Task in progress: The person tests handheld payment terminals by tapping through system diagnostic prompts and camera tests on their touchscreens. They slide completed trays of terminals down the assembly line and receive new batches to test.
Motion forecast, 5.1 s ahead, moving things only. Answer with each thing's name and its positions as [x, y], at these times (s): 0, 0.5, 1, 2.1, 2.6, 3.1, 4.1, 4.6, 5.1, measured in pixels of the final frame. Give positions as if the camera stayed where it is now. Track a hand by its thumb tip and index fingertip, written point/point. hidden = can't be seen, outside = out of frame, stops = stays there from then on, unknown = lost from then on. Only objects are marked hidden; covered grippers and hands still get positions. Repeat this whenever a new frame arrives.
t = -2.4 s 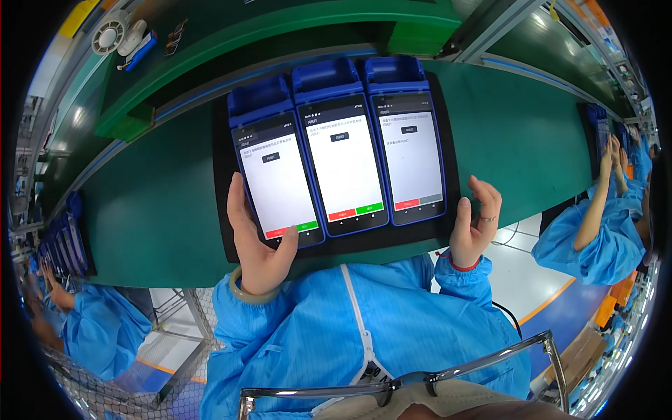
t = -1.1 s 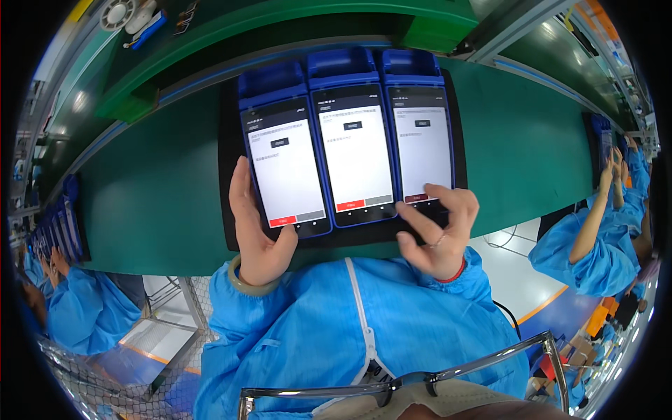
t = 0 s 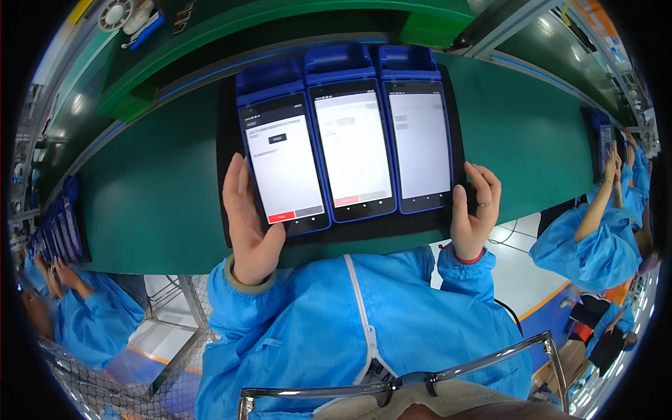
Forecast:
blue payment terminal: [280, 149] [280, 149] [280, 149] hidden hidden [444, 127] [538, 128] stops
blue payment terminal: [351, 134] [351, 134] [351, 134] [355, 141] [352, 131] [484, 117] [553, 125] stops
blue payment terminal: [417, 130] [417, 130] [417, 130] [425, 137] [415, 127] [523, 121] [569, 128] stops
black tray mat: [344, 153] [344, 153] [344, 153] [373, 143] [363, 134] [473, 122] [531, 125] stops
left hand: [273, 226]/[239, 156] [274, 226]/[238, 158] [282, 231]/[238, 155] [384, 129]/[376, 61] [424, 133]/[433, 73] [447, 140]/[461, 82] [479, 146]/[493, 101] [480, 155]/[493, 125] [471, 158]/[486, 141]
right hand: [459, 188]/[467, 167] [461, 194]/[466, 176] [411, 231]/[414, 205] [493, 168]/[511, 160] [499, 172]/[505, 164] [501, 193]/[512, 185] [496, 163]/[488, 168] [493, 167]/[489, 170] [481, 162]/[480, 170]

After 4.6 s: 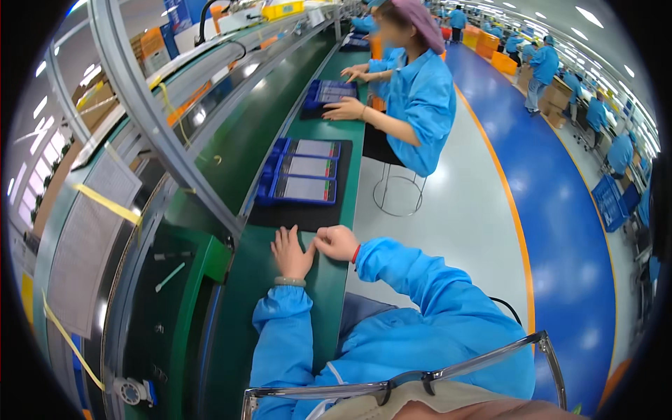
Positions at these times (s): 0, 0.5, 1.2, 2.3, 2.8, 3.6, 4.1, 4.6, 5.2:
left hand: [312, 243]/[293, 227] [311, 252]/[302, 237] [284, 340]/[269, 341] unknown
right hand: [316, 242]/[320, 243] [311, 250]/[319, 250] [271, 357]/[267, 357] [267, 383]/[268, 388] [279, 396]/[279, 400] [284, 402]/[288, 407] [285, 400]/[288, 405] [325, 406]/[323, 412] [325, 404]/[325, 409]

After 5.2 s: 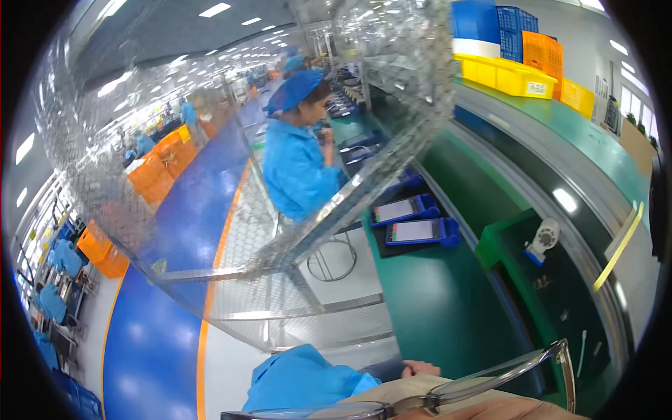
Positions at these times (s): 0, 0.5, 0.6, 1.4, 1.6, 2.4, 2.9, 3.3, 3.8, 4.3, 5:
blue payment terminal: [421, 232] [421, 232] [421, 232] [421, 232] [421, 232] [426, 224] [485, 343] outside outside outside outside
blue payment terminal: [403, 210] [403, 210] [403, 210] [403, 210] [403, 210] [404, 206] [461, 313] outside stops
blue payment terminal: hidden hidden hidden [394, 188] [394, 188] [392, 183] [444, 284] [469, 360] [469, 360] [479, 400] [478, 398]
black tray mat: [405, 219] [405, 219] [405, 219] [405, 219] [405, 219] [398, 212] [452, 326] outside stops
left hand: [386, 373]/[382, 372] [372, 382]/[369, 380] [367, 383]/[365, 381] [416, 290]/[418, 287] [423, 251]/[423, 248] [425, 245]/[423, 243] [463, 372]/[462, 370] outside [476, 354]/[486, 340] [490, 374]/[501, 365] [437, 412]/[479, 378]
right hand: [407, 369]/[405, 365] [436, 362]/[433, 358] [437, 360]/[434, 357] [430, 347]/[428, 342] [428, 348]/[426, 341] [423, 349]/[422, 342] [441, 369]/[441, 361] outside unknown

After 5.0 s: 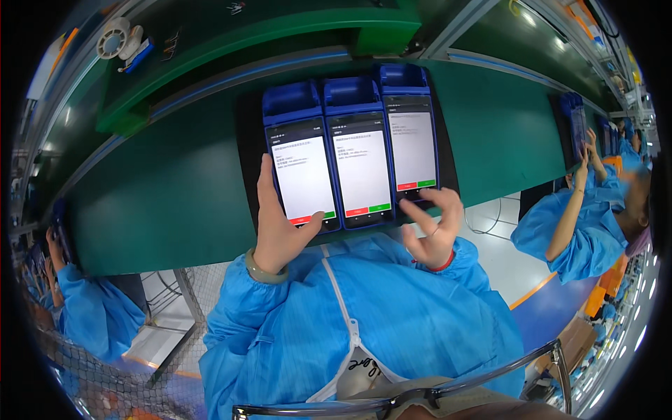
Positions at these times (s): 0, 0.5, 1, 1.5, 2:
blue payment terminal: [359, 154] [359, 154] [370, 155] [365, 141] [366, 151]
left hand: [312, 215]/[267, 157] [302, 215]/[266, 161] [340, 233]/[285, 179] [343, 224]/[285, 180] [340, 221]/[275, 179]
right hand: [407, 221]/[411, 197] [438, 196]/[432, 184] [407, 200]/[446, 140] [383, 214]/[435, 156] [378, 210]/[425, 164]

